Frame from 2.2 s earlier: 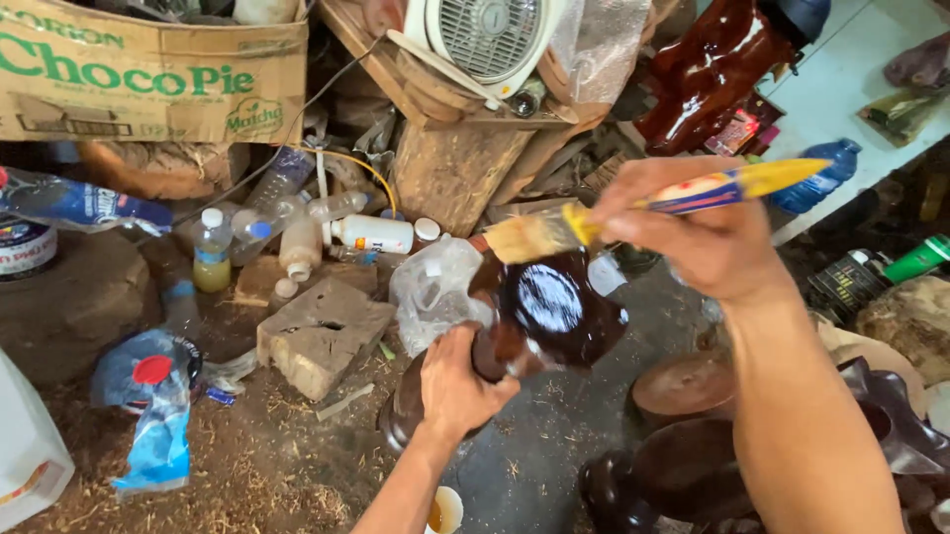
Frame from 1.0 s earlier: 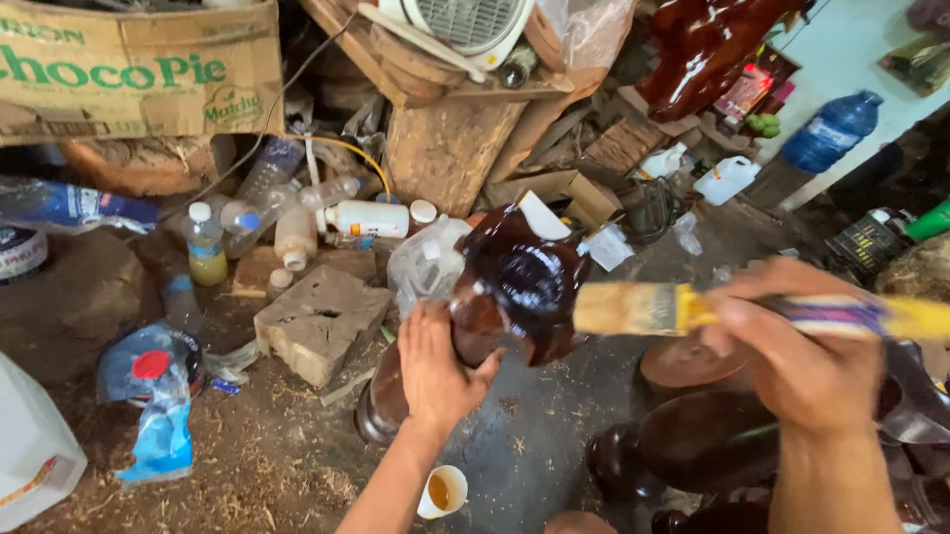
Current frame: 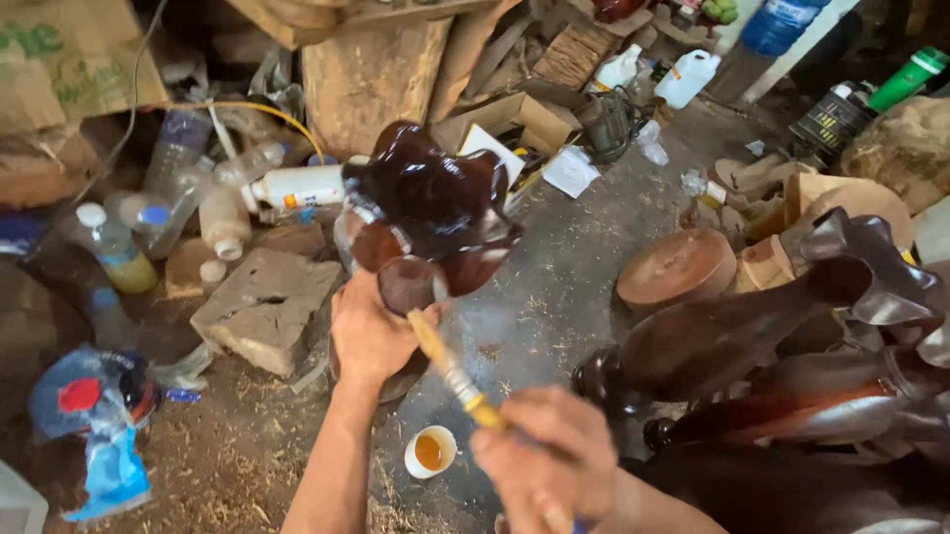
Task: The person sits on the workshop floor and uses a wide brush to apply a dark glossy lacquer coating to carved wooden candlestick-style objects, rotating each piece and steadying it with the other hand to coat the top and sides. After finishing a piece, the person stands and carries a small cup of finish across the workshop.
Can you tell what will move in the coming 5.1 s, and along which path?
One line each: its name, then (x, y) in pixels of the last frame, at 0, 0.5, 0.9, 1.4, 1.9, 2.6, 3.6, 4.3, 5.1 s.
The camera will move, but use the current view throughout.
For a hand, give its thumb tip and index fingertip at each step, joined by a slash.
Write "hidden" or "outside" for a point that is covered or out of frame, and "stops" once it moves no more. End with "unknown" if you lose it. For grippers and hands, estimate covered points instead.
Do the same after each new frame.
yellow-handled paintbrush: (487, 418) (709, 254) (763, 228) (596, 287) (469, 334) (458, 261) (430, 280) (497, 387) (427, 400)
dark carved wooden vase with fluted top: (413, 274) (412, 323) (463, 314) (392, 271) (358, 239) (336, 222) (333, 231) (433, 275) (454, 279)
left hand: (440, 307)/(400, 279) (452, 332)/(405, 274) (470, 355)/(393, 299) (426, 300)/(370, 269) (400, 264)/(330, 246) (385, 246)/(314, 234) (378, 249)/(300, 231) (468, 297)/(415, 258) (471, 303)/(427, 271)
right hand: (485, 426)/(488, 420) (683, 244)/(685, 235) (721, 231)/(730, 215) (594, 288)/(593, 275) (481, 341)/(469, 331) (426, 268)/(413, 252) (408, 292)/(407, 279) (492, 410)/(464, 378) (473, 466)/(447, 429)

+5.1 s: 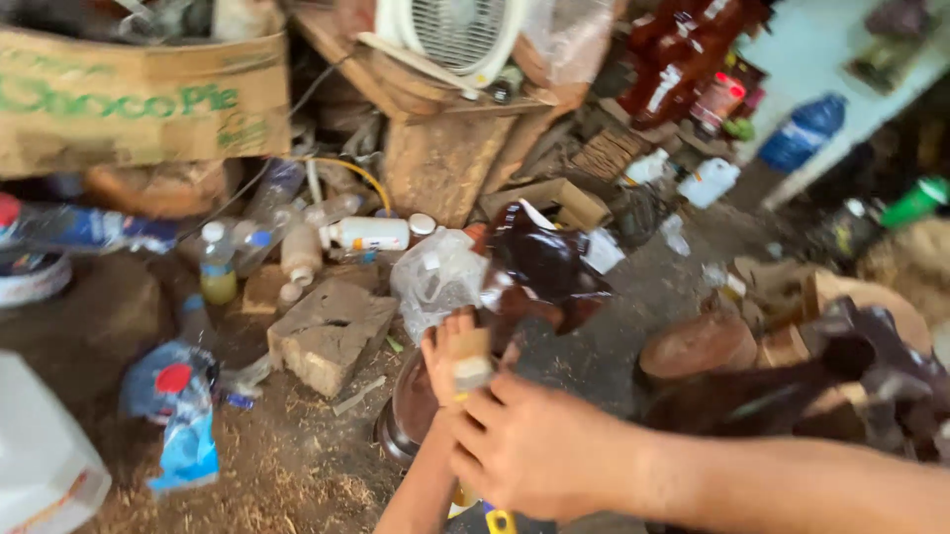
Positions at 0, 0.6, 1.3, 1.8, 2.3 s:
yellow-handled paintbrush: (479, 408) (638, 273) (649, 209) (671, 214) (586, 317)
dark carved wooden vase with fluted top: (493, 326) (501, 326) (431, 370) (361, 321) (338, 301)
left hand: (505, 350)/(470, 317) (522, 359)/(488, 320) (448, 427)/(400, 379) (423, 348)/(374, 316) (385, 311)/(360, 296)
right hand: (512, 468)/(495, 432) (630, 274)/(618, 265) (608, 242)/(609, 243) (677, 214)/(675, 220) (594, 314)/(584, 310)

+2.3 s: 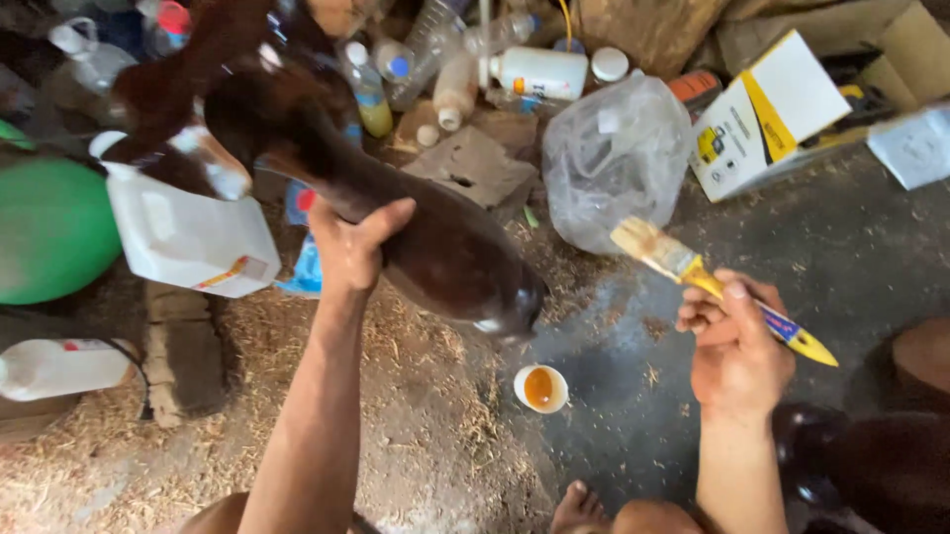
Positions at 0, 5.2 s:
yellow-handled paintbrush: (718, 289) outside
small white cup of finish: (540, 389) (512, 138)
right hand: (733, 289)/(722, 276) (902, 374)/(890, 375)

